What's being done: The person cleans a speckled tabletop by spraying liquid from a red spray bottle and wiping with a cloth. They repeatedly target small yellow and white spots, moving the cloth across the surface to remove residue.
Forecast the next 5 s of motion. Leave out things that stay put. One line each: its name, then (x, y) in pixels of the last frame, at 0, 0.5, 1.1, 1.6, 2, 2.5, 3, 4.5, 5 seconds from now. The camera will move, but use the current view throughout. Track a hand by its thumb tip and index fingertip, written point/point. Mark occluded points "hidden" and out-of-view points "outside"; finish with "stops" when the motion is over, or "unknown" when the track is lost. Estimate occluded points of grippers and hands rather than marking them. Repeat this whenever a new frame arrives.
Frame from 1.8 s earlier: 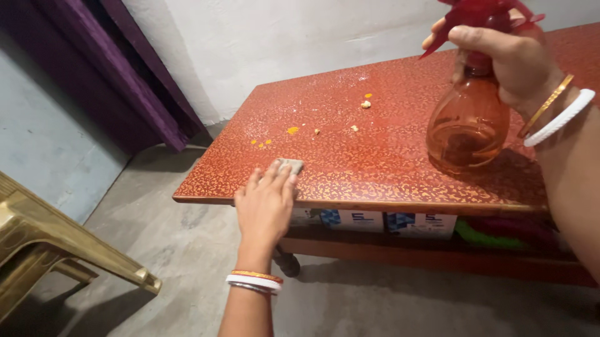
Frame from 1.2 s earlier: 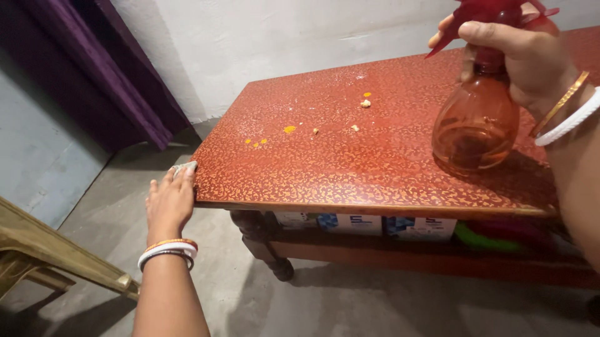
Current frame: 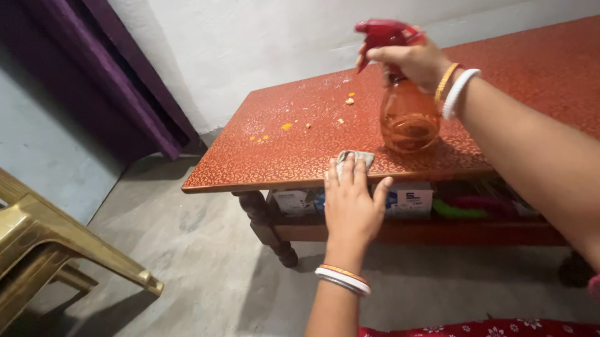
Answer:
red spray bottle: (404, 95) (448, 117) (454, 110) (471, 87) (483, 84) (484, 75) (482, 75) hidden hidden
grey wiping cloth: (354, 163) (279, 172) (289, 171) (364, 164) (294, 164) (283, 163) (331, 162) (313, 139) (350, 158)
left hand: (387, 178)/(355, 155) (295, 182)/(276, 166) (319, 181)/(289, 166) (399, 184)/(364, 158) (313, 175)/(289, 159) (310, 165)/(279, 157) (347, 170)/(329, 157) (317, 150)/(314, 135) (355, 170)/(351, 153)
right hand: (370, 58)/(359, 34) (371, 116)/(379, 121) (379, 98)/(392, 107) (414, 53)/(405, 55) (433, 46)/(431, 49) (463, 24)/(448, 30) (466, 26)/(452, 15) unknown

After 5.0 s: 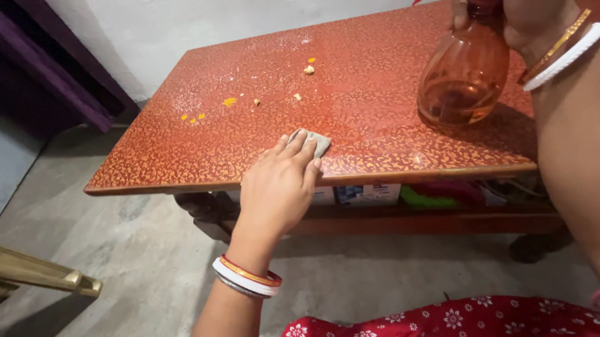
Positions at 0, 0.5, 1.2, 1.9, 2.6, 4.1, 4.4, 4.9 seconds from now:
red spray bottle: hidden (482, 48) (471, 49) (484, 38) (500, 23) (491, 17) stops
grey wiping cloth: (310, 145) (301, 119) (317, 135) (327, 124) (333, 104) (336, 92) (338, 105) (330, 104)
left hand: (317, 162)/(312, 138) (307, 127)/(300, 112) (322, 149)/(315, 129) (333, 137)/(326, 119) (354, 109)/(333, 105) (244, 148)/(233, 131) (241, 147)/(230, 129) (239, 147)/(230, 131)

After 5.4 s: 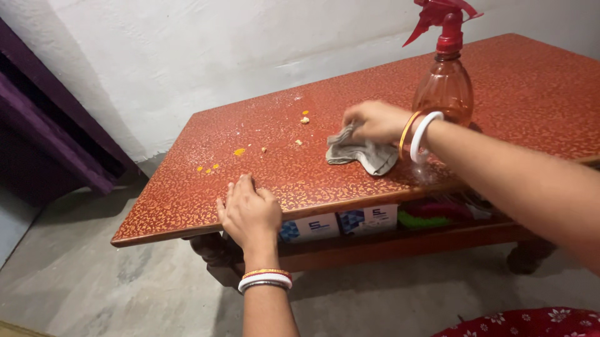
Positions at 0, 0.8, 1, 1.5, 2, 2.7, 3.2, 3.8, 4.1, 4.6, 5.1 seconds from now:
grey wiping cloth: (362, 152) (347, 123) (357, 140) (350, 124) (315, 139) (264, 169) (332, 144) (266, 159) (273, 186) (331, 147) (278, 172)
left hand: (259, 189)/(248, 176) (259, 189)/(250, 175) (260, 189)/(250, 177) (260, 188)/(248, 174) (260, 186)/(247, 172) (259, 185)/(231, 165) stops
right hand: (352, 139)/(349, 133) (352, 98)/(347, 85) (350, 124)/(346, 98) (349, 132)/(336, 119) (317, 134)/(316, 142) (272, 175)/(251, 171) (339, 151)/(324, 140) (270, 156)/(266, 157) (279, 184)/(254, 179) (340, 148)/(320, 139) (280, 176)/(272, 170)

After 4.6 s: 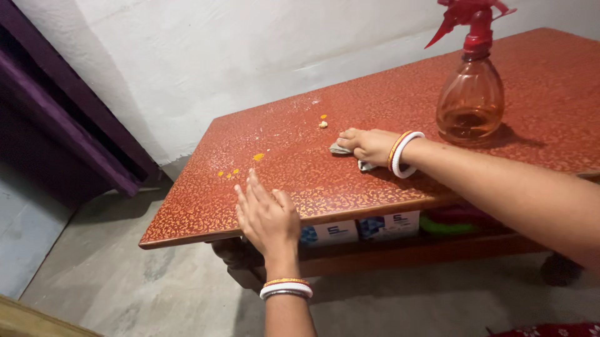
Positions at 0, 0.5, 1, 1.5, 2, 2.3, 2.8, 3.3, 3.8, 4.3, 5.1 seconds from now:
grey wiping cloth: (349, 151) (295, 177) (322, 203) (364, 184) (317, 206) (363, 193) (366, 157) (344, 163) (307, 205) (374, 216) (375, 222)
right hand: (358, 151)/(338, 143) (298, 181)/(289, 175) (336, 206)/(305, 201) (377, 190)/(346, 181) (329, 215)/(301, 208) (382, 192)/(345, 194) (367, 148)/(347, 146) (353, 166)/(330, 153) (310, 204)/(281, 193) (386, 223)/(357, 214) (393, 224)/(366, 220)

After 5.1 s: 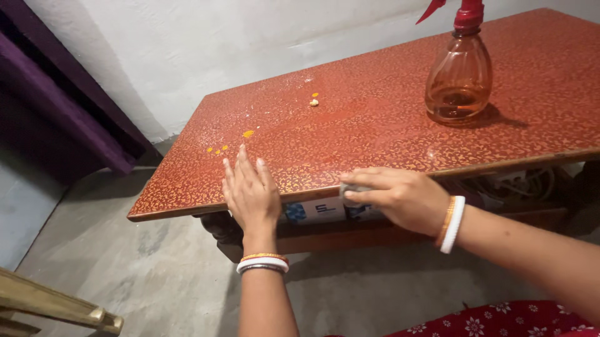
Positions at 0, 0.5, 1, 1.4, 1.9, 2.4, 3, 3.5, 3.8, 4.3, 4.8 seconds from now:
red spray bottle: (462, 53) (462, 53) (462, 53) (462, 53) (462, 53) (462, 53) (462, 53) (462, 53) (451, 62) (324, 85) (308, 148)
grey wiping cloth: (356, 195) (319, 186) (305, 200) (401, 188) (329, 167) (348, 172) (378, 140) (431, 178) (438, 176) (404, 137) (393, 125)
left hand: (260, 162)/(240, 146) (234, 184)/(213, 162) (234, 189)/(212, 169) (233, 189)/(212, 170) (234, 187)/(210, 166) (231, 192)/(211, 174) (400, 88)/(377, 94) (521, 32)/outside (472, 31)/outside (334, 44)/(312, 29) (320, 109)/(313, 116)
right hand: (374, 197)/(348, 193) (338, 196)/(312, 191) (308, 203)/(291, 199) (408, 188)/(379, 177) (333, 175)/(320, 156) (364, 177)/(337, 165) (393, 143)/(382, 142) (424, 164)/(421, 166) (431, 161)/(424, 163) (413, 140)/(389, 129) (404, 126)/(383, 117)

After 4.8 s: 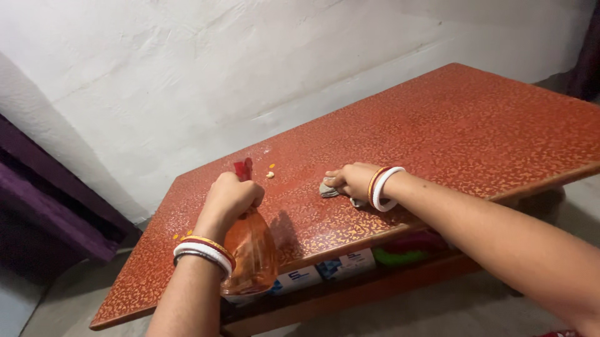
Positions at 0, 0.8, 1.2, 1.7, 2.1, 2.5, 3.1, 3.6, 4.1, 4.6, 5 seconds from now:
red spray bottle: (247, 232) (237, 217) (207, 223) (207, 221) (200, 221) (201, 222) (205, 218) (204, 217) (204, 216) (201, 220) (195, 225)
grey wiping cloth: (335, 190) (336, 192) (307, 171) (289, 160) (295, 186) (288, 164) (290, 183) (320, 203) (282, 186) (283, 235) (356, 201)
left hand: (252, 195)/(246, 203) (237, 182)/(222, 175) (198, 195)/(184, 192) (200, 197)/(177, 188) (197, 197)/(165, 181) (197, 195)/(170, 182) (201, 198)/(165, 180) (200, 195)/(161, 178) (201, 197)/(164, 181) (193, 196)/(164, 182) (214, 209)/(157, 206)
right hand: (343, 190)/(325, 183) (345, 191)/(326, 183) (312, 171)/(301, 166) (298, 165)/(286, 163) (307, 189)/(288, 184) (300, 167)/(281, 161) (304, 186)/(282, 182) (329, 202)/(305, 199) (293, 192)/(277, 185) (293, 233)/(271, 237) (372, 202)/(337, 198)

